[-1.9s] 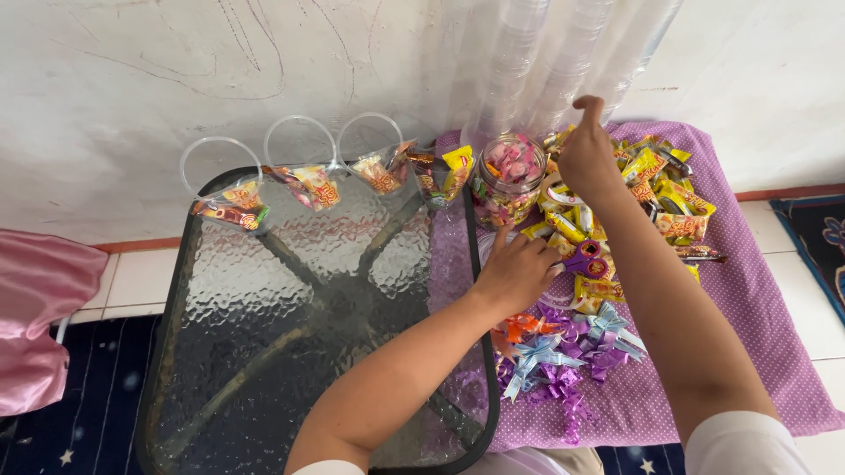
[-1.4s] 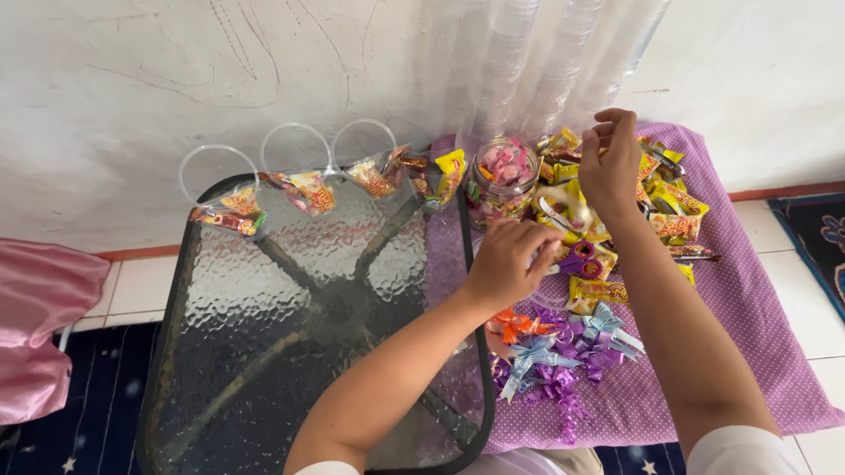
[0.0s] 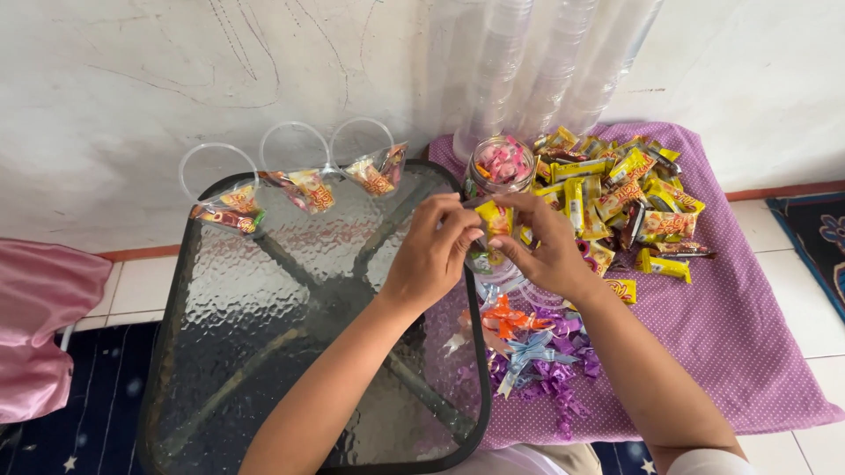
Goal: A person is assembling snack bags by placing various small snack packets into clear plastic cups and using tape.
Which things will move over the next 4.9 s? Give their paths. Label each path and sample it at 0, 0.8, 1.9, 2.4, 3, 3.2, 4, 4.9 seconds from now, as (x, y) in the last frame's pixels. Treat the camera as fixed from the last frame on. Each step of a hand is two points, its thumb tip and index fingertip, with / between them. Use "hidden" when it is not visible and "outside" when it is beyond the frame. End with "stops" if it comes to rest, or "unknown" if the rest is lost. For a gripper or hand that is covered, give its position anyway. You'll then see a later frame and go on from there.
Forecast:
clear plastic cup with yellow and green snack packets: (486, 235) (480, 249) (465, 250) (476, 255) (479, 259) (479, 261) (486, 268) (477, 264)
clear plastic ring: hidden hidden (545, 285) (558, 236) (518, 205) (524, 175) (496, 205) (476, 215)
left hand: (480, 229)/(477, 223) (467, 224)/(464, 228) (440, 219)/(442, 231) (459, 232)/(454, 233) (465, 231)/(462, 236) (466, 232)/(464, 236) (469, 241)/(463, 231) (459, 235)/(453, 233)
right hand: (490, 240)/(499, 199) (488, 245)/(494, 216) (546, 265)/(538, 264) (601, 237)/(593, 225) (546, 188)/(546, 176) (572, 180)/(550, 162) (531, 187)/(526, 179) (494, 222)/(488, 219)

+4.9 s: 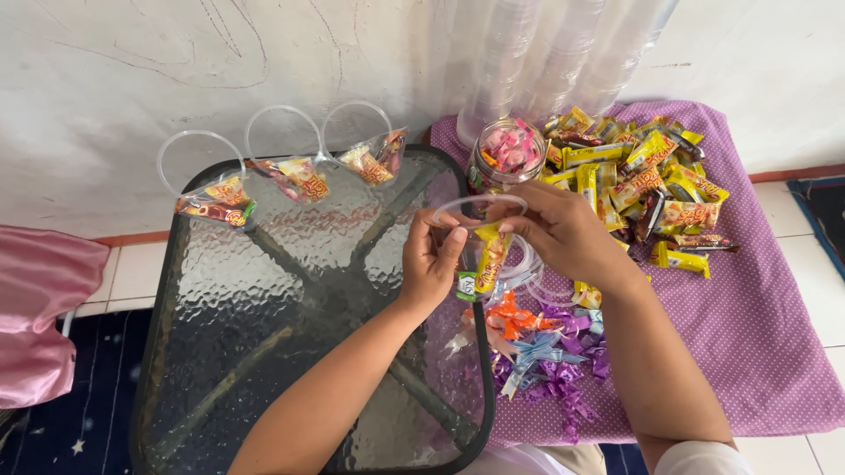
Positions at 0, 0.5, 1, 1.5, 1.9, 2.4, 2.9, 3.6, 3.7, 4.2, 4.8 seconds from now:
clear plastic cup with yellow and green snack packets: (481, 260) (483, 259) (479, 260) (469, 262) (465, 255) (460, 251) stops
clear plastic ring: (481, 211) (488, 200) (471, 202) (472, 212) (467, 212) (459, 217) (463, 216) (467, 206) (461, 207) (450, 208) (448, 209)
left hand: (462, 231)/(456, 227) (469, 235)/(461, 220) (468, 231)/(459, 227) (460, 230)/(450, 230) (457, 218)/(450, 219) (446, 218)/(441, 231) (449, 216)/(442, 232) (451, 223)/(454, 228) (446, 222)/(450, 229) stops
right hand: (500, 220)/(494, 216) (511, 198)/(509, 203) (490, 212)/(490, 226) (474, 237)/(486, 250) (470, 226)/(479, 228) (469, 230)/(472, 224) (471, 237)/(479, 239) (467, 226)/(477, 221) (466, 234)/(473, 223) (569, 161)/(573, 152) (536, 187)/(537, 199)

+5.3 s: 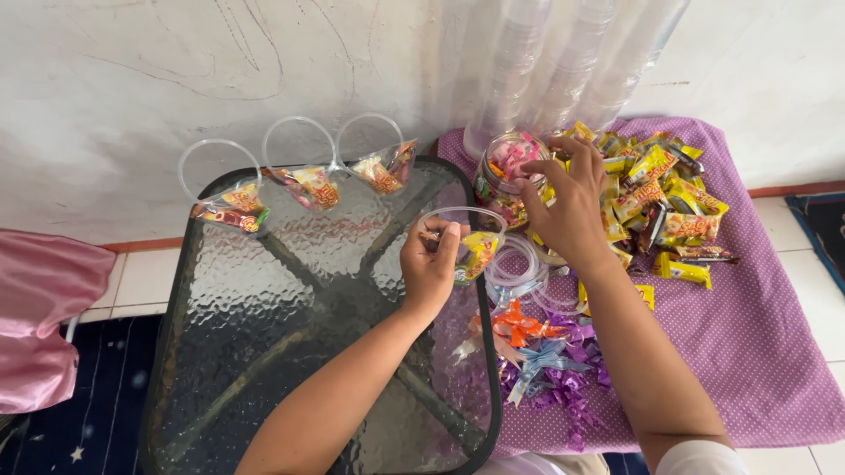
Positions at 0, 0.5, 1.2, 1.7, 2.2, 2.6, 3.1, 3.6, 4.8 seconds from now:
clear plastic cup with yellow and green snack packets: (473, 252) (470, 252) (476, 260) (481, 263) (491, 277) (495, 281) (500, 286) (503, 289) (494, 290)
clear plastic ring: (463, 222) (460, 222) (472, 227) (476, 230) (493, 251) (498, 255) (504, 260) (511, 264) (497, 265)
left hand: (457, 228)/(456, 234) (454, 227)/(455, 234) (463, 232)/(464, 241) (468, 234)/(467, 241) (484, 250)/(480, 253) (488, 252)/(485, 258) (493, 256)/(490, 262) (496, 259)/(493, 265) (485, 262)/(483, 266)
right hand: (522, 181)/(526, 170) (520, 188)/(487, 192) (508, 189)/(499, 193) (522, 146)/(511, 152) (503, 248)/(476, 246) (504, 252)/(490, 233) (508, 260)/(495, 234) (508, 268)/(494, 237) (493, 275)/(487, 240)

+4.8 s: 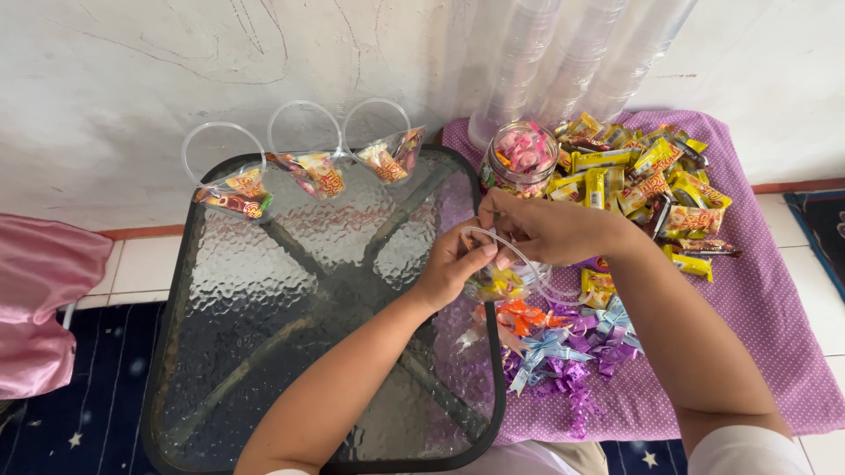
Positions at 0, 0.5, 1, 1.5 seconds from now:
clear plastic cup with yellow and green snack packets: (499, 280) (491, 276) (474, 266) (474, 237)
clear plastic ring: (502, 255) (490, 253) (461, 232) (459, 197)
left hand: (490, 251)/(487, 256) (484, 249)/(483, 253) (468, 227)/(474, 240) (454, 207)/(453, 212)
right hand: (499, 264)/(493, 228) (489, 254)/(475, 208) (486, 244)/(472, 210) (507, 259)/(486, 212)

